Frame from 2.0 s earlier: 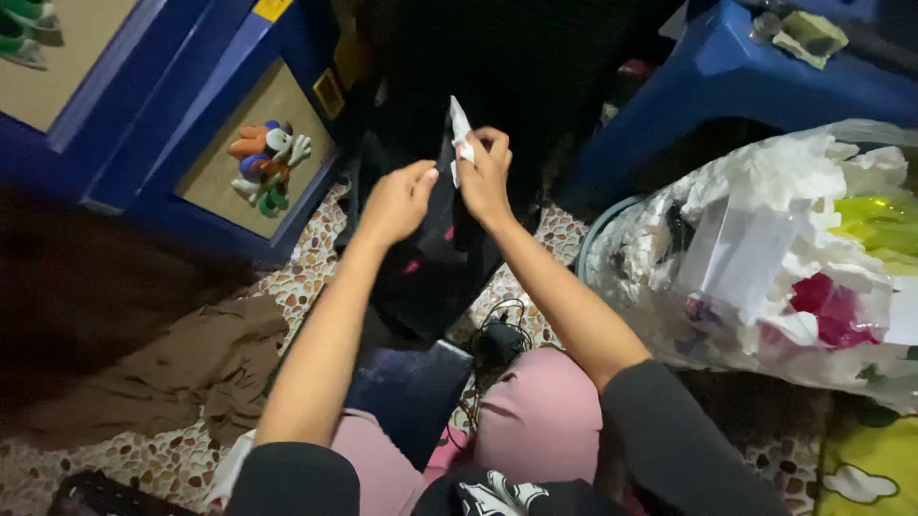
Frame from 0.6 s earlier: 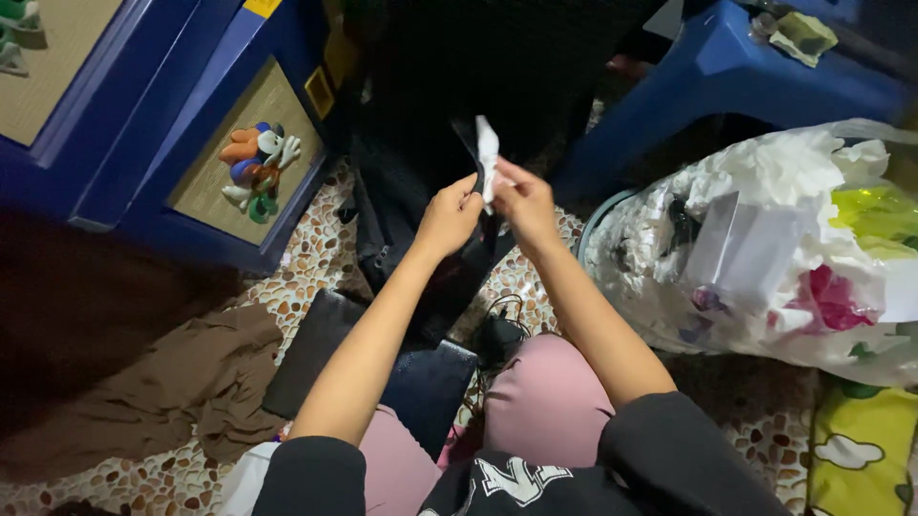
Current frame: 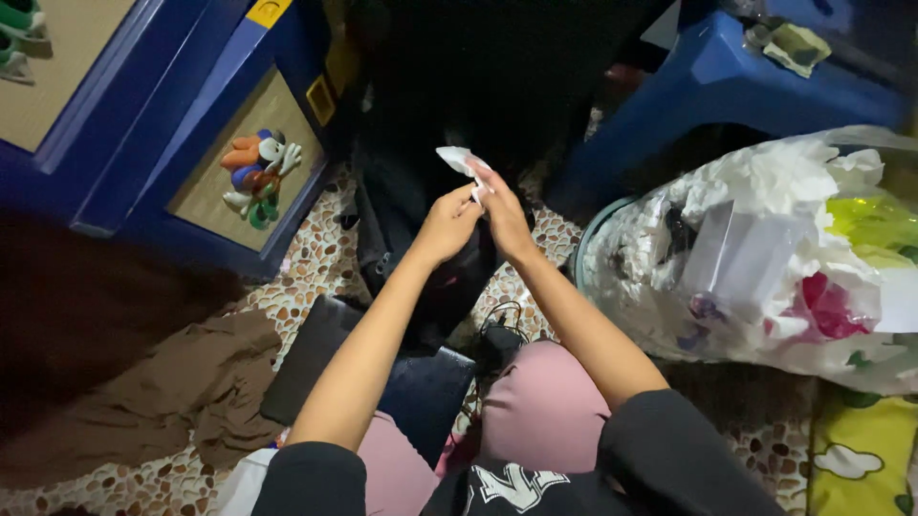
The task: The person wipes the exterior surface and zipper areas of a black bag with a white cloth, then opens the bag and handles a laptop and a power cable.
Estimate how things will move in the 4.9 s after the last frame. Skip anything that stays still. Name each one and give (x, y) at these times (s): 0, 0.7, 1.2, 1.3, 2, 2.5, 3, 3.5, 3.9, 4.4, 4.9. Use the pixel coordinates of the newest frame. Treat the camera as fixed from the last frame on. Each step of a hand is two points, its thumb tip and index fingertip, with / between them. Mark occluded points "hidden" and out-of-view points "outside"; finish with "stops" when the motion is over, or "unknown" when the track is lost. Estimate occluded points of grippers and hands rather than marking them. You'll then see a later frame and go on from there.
black bag with red trim: (419, 244) (434, 241) (441, 244) (444, 245) (461, 254) (462, 255) (455, 254) (461, 261) (471, 262) (463, 249) (471, 259)
white cloth: (462, 163) (487, 145) (487, 159) (489, 161) (503, 166) (517, 180) (498, 178) (486, 166) (495, 190) (491, 199) (509, 212)
left hand: (481, 205)/(490, 199) (487, 214)/(491, 182) (491, 226)/(499, 193) (494, 232)/(506, 199) (494, 229)/(505, 203) (497, 228)/(513, 196) (478, 228)/(495, 200) (466, 232)/(486, 225) (458, 213)/(466, 200) (462, 212)/(461, 205) (458, 234)/(456, 228)
right hand: (483, 187)/(469, 160) (497, 161)/(492, 150) (501, 164)/(494, 147) (507, 154)/(493, 145) (542, 206)/(503, 171) (532, 202)/(513, 181) (522, 203)/(502, 183) (517, 170)/(498, 153) (502, 190)/(494, 186) (494, 204)/(485, 191) (510, 216)/(509, 202)

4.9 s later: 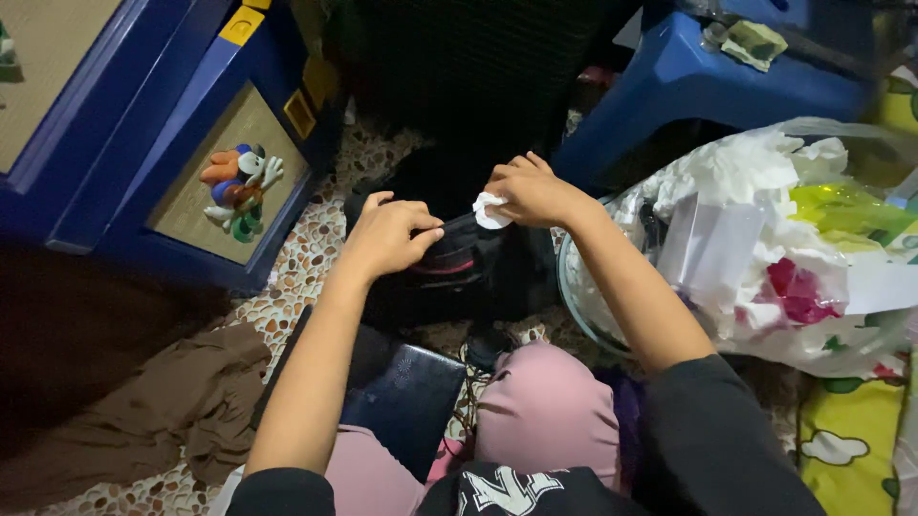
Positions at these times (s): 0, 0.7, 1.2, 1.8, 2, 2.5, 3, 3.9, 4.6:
black bag with red trim: (453, 258) (434, 253) (450, 258) (438, 244) (420, 228) (420, 228) (404, 209) (402, 212) (412, 219)
white cloth: (489, 211) (468, 211) (518, 175) (463, 203) (484, 170) (455, 195) (487, 152) (519, 213) (526, 224)
left hand: (438, 234)/(436, 228) (455, 225)/(449, 216) (456, 233)/(450, 233) (442, 201)/(456, 202) (433, 187)/(449, 186) (399, 183)/(412, 179) (370, 189)/(387, 187) (360, 207)/(352, 229) (351, 218)/(345, 232)
right hand: (490, 215)/(489, 201) (485, 212)/(468, 196) (524, 184)/(514, 165) (470, 231)/(452, 194) (500, 187)/(483, 156) (478, 219)/(456, 208) (509, 175)/(491, 150) (535, 240)/(519, 221) (545, 231)/(522, 219)

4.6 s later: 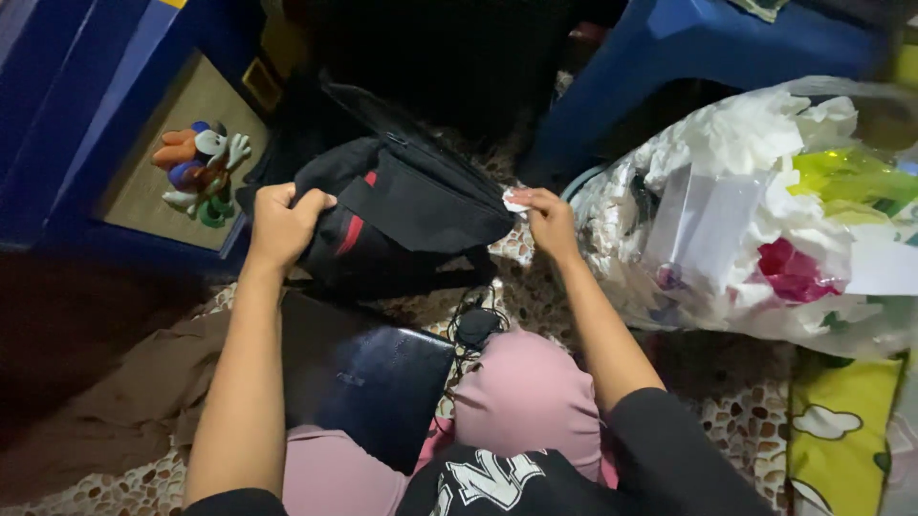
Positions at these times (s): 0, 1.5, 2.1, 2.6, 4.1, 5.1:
black bag with red trim: (390, 198) (385, 200) (380, 208) (364, 200) (358, 201) (356, 203)
white cloth: (514, 199) (489, 190) (496, 222) (507, 199) (494, 198) (505, 208)
left hand: (325, 198)/(320, 214) (309, 199)/(307, 215) (298, 194)/(297, 204) (281, 197)/(285, 203) (277, 198)/(280, 205) (261, 193)/(265, 196)
right hand: (533, 206)/(509, 194) (488, 185)/(483, 177) (499, 231)/(506, 228) (510, 197)/(501, 193) (490, 198)/(490, 194) (515, 224)/(515, 217)

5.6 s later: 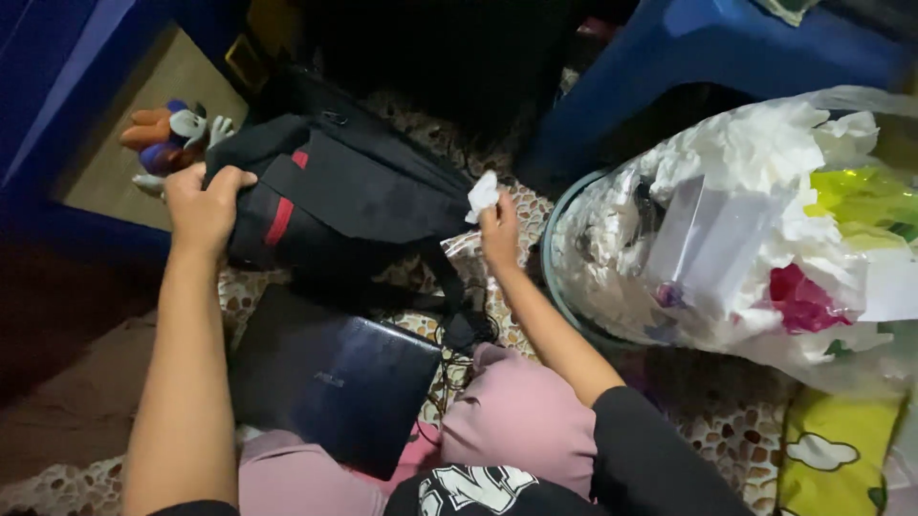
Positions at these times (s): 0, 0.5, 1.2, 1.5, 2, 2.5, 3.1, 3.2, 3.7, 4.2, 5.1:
black bag with red trim: (341, 186) (366, 168) (343, 204) (331, 210) (332, 219) (332, 225) (330, 229) (329, 230) stops
white cloth: (482, 196) (477, 209) (471, 112) (423, 167) (415, 174) (386, 94) (374, 112) (377, 119) (404, 183) (439, 191) (421, 195)
left hand: (242, 174)/(247, 176) (302, 139)/(312, 121) (250, 204)/(249, 199) (235, 244)/(221, 238) (250, 266)/(224, 257) (252, 290)/(229, 271) (252, 299)/(231, 280) (254, 301)/(233, 290) (249, 304)/(226, 292) (242, 306)/(218, 296) (245, 308)/(223, 303)
right hand: (491, 197)/(490, 197) (483, 208)/(487, 202) (489, 104)/(489, 91) (439, 183)/(424, 168) (431, 188)/(418, 177) (397, 105)/(391, 94) (374, 121)/(371, 109) (377, 129)/(374, 114) (403, 185)/(402, 181) (449, 186)/(450, 203) (430, 199)/(427, 195)

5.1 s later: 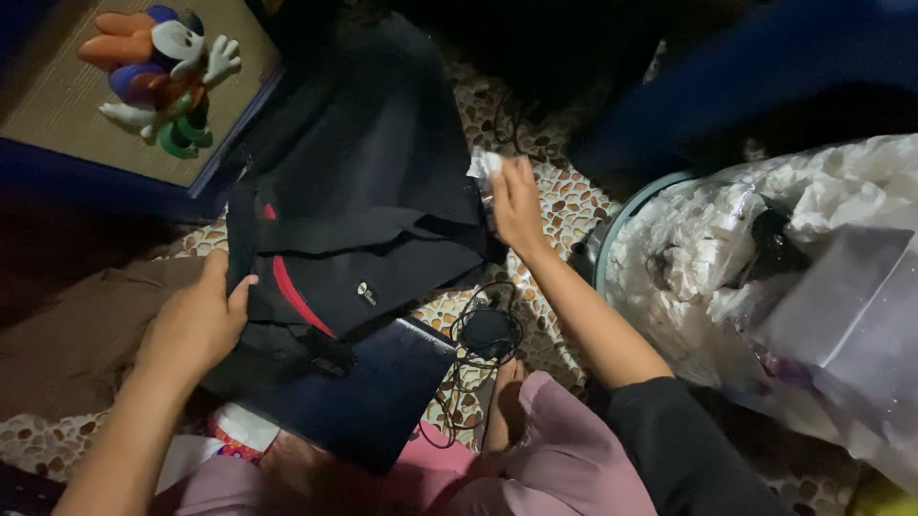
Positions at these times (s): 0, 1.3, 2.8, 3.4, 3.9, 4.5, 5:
white cloth: (483, 165) (491, 180) (485, 212) (491, 214) (483, 216) (484, 215) (489, 211)
right hand: (495, 172)/(490, 166) (497, 174)/(500, 170) (486, 212)/(489, 223) (493, 210)/(492, 220) (483, 218)/(486, 210) (483, 215)/(486, 208) (492, 207)/(499, 196)

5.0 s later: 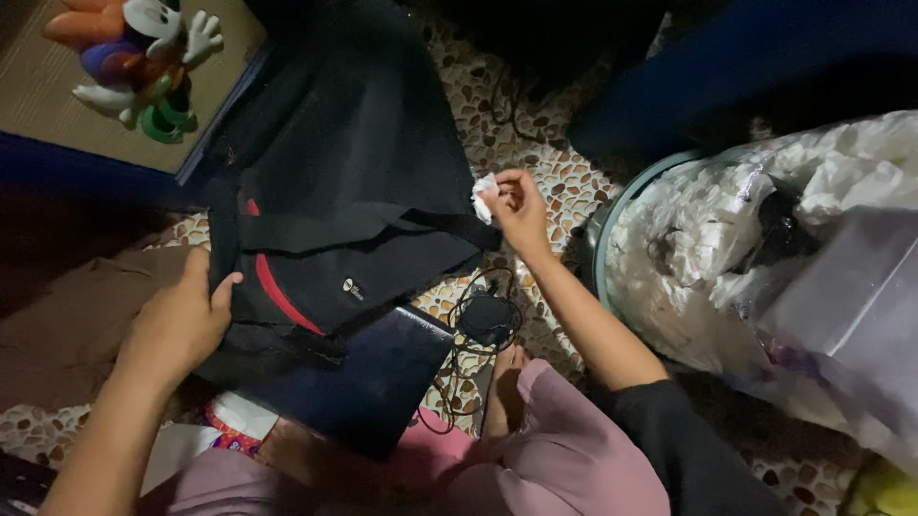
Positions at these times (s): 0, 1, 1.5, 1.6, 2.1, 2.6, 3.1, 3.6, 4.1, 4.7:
black bag with red trim: (344, 181) (338, 183) (339, 193) (340, 194) (342, 196) (345, 202) (332, 200) (348, 177) (322, 200) (316, 203)
white cloth: (483, 196) (426, 34) (460, 109) (440, 47) (391, 46) (410, 76) (464, 177) (473, 199) (482, 222) (492, 211)
left hand: (236, 279)/(207, 263) (231, 275)/(206, 258) (231, 287)/(206, 276) (233, 289)/(206, 272) (234, 295)/(207, 277) (233, 297)/(204, 280) (219, 287)/(201, 277) (311, 240)/(305, 237) (264, 249)/(273, 224) (255, 257)/(270, 235)
right hand: (486, 192)/(494, 182) (450, 44)/(447, 22) (473, 113)/(468, 92) (455, 48)/(446, 24) (436, 82)/(381, 30) (418, 93)/(406, 68) (464, 195)/(456, 189) (463, 200)/(453, 193) (494, 239)/(478, 227) (498, 205)/(489, 189)

